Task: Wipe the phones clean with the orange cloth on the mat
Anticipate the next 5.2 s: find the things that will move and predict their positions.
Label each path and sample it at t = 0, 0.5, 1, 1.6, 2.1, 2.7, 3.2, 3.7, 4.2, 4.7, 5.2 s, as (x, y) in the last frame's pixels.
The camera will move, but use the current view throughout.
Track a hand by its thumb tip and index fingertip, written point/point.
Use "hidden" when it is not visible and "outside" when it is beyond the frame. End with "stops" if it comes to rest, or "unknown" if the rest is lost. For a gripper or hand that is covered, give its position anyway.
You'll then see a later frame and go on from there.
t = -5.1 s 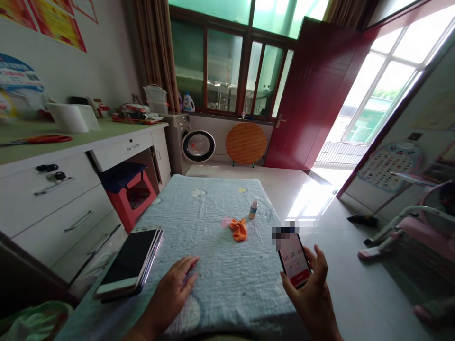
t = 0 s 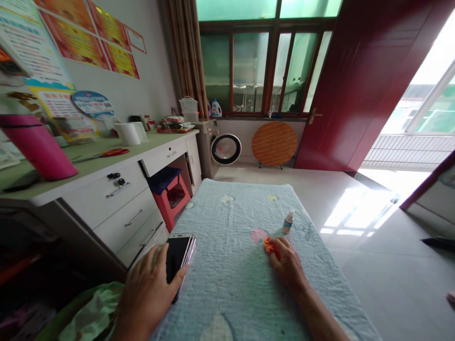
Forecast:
orange cloth: (269, 246) (269, 246) (268, 246) (270, 242) (264, 248) (255, 253) (254, 294) (255, 245) (240, 246) (256, 245) (244, 278)
white phone with dark screen: (175, 260) (175, 261) (179, 261) (245, 262) (249, 274) stops
left hand: (183, 263)/(169, 244) (180, 264)/(166, 247) (184, 266)/(176, 242) (245, 277)/(241, 249) (244, 308)/(245, 267) (251, 302)/(245, 266) (252, 298)/(243, 271) (252, 303)/(244, 272) (251, 303)/(250, 275) (250, 302)/(246, 273) (250, 302)/(239, 262)
right hand: (273, 251)/(266, 246) (273, 253)/(265, 247) (272, 251)/(265, 246) (271, 246)/(271, 245) (267, 246)/(268, 246) (259, 258)/(253, 255) (259, 296)/(254, 302) (259, 247)/(255, 250) (245, 246)/(240, 249) (261, 248)/(254, 247) (250, 277)/(243, 286)

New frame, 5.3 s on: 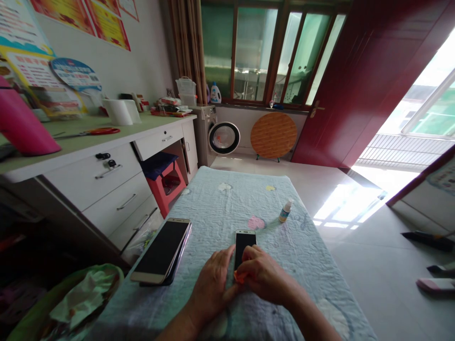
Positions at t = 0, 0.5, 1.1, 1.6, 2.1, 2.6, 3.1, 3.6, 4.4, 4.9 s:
orange cloth: (240, 278) (238, 234) (239, 278) (254, 257) (245, 232) (247, 233) (236, 231) (255, 231) (239, 229) (256, 230)
left hand: (244, 283)/(237, 248) (245, 286)/(236, 246) (246, 284)/(241, 258) (246, 288)/(243, 261) (246, 287)/(243, 261) (247, 287)/(243, 261) (246, 286)/(244, 260) (245, 286)/(243, 260) (243, 287)/(248, 267) (244, 286)/(247, 267)
right hand: (245, 274)/(238, 283) (242, 235)/(236, 238) (245, 279)/(241, 287) (260, 258)/(253, 262) (248, 233)/(244, 237) (252, 234)/(246, 235) (240, 231)/(236, 235) (259, 233)/(254, 233) (241, 228)/(239, 230) (258, 229)/(256, 233)

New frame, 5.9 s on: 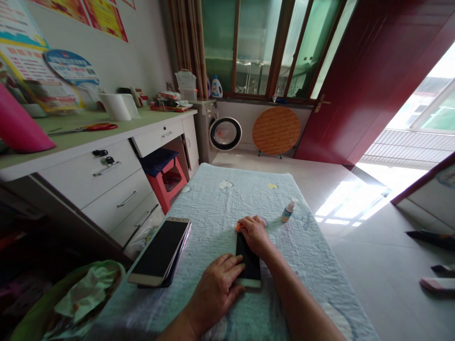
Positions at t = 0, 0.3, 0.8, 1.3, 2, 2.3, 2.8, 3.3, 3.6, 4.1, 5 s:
orange cloth: (239, 227) (254, 228) (259, 229) (261, 257) (260, 242) (257, 221) (244, 225) (246, 226) (258, 228) (260, 243) (255, 254)
right hand: (241, 227)/(238, 228) (256, 228)/(253, 231) (260, 230)/(259, 235) (263, 258)/(260, 265) (262, 241)/(259, 245) (259, 223)/(256, 222) (246, 224)/(244, 229) (247, 223)/(247, 229) (260, 227)/(260, 233) (261, 243)/(261, 251) (258, 255)/(253, 259)

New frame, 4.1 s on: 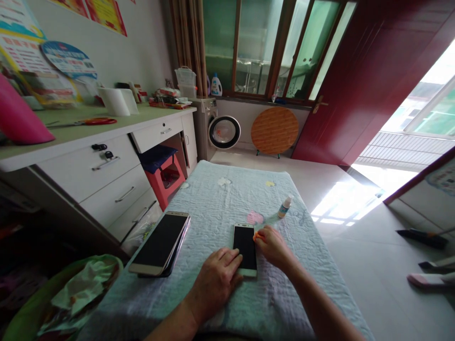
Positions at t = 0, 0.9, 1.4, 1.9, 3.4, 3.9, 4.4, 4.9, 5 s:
orange cloth: (257, 237) (252, 247) (237, 223) (252, 222) (251, 223) (248, 270) (240, 224) (235, 270) (236, 270)
left hand: (244, 274)/(245, 258) (242, 273)/(245, 261) (240, 271)/(245, 260) (239, 275)/(244, 260) (241, 274)/(244, 259) (242, 271)/(241, 268) (231, 274)/(242, 268) (233, 270)/(232, 270) (235, 269)/(232, 265)
right hand: (258, 237)/(258, 244) (255, 248)/(250, 252) (239, 224)/(236, 226) (254, 219)/(252, 224) (253, 226)/(250, 224) (253, 269)/(245, 275) (240, 223)/(237, 225) (240, 272)/(236, 281) (239, 272)/(236, 281)

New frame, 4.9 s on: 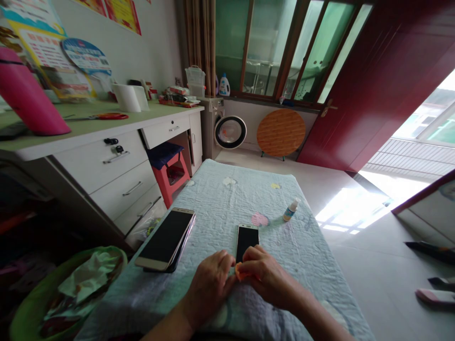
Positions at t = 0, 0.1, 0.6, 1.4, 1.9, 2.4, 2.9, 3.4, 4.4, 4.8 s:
orange cloth: (239, 271) (239, 272) (258, 270) (256, 246) (237, 224) (234, 252) (234, 239) (236, 223) (237, 280) (240, 245)
left hand: (237, 271)/(235, 271) (239, 270)/(236, 265) (240, 273)/(241, 268) (238, 278)/(245, 274) (252, 307)/(262, 289) (254, 308)/(261, 289) (253, 304)/(262, 292) (244, 295)/(257, 282) (232, 271)/(227, 239) (240, 272)/(240, 258)
right hand: (243, 273)/(240, 282) (243, 273)/(239, 282) (263, 271)/(256, 279) (261, 247)/(255, 251) (240, 223)/(237, 227) (235, 256)/(233, 258) (235, 240)/(233, 245) (239, 222)/(237, 226) (237, 273)/(233, 282) (241, 244)/(239, 248)

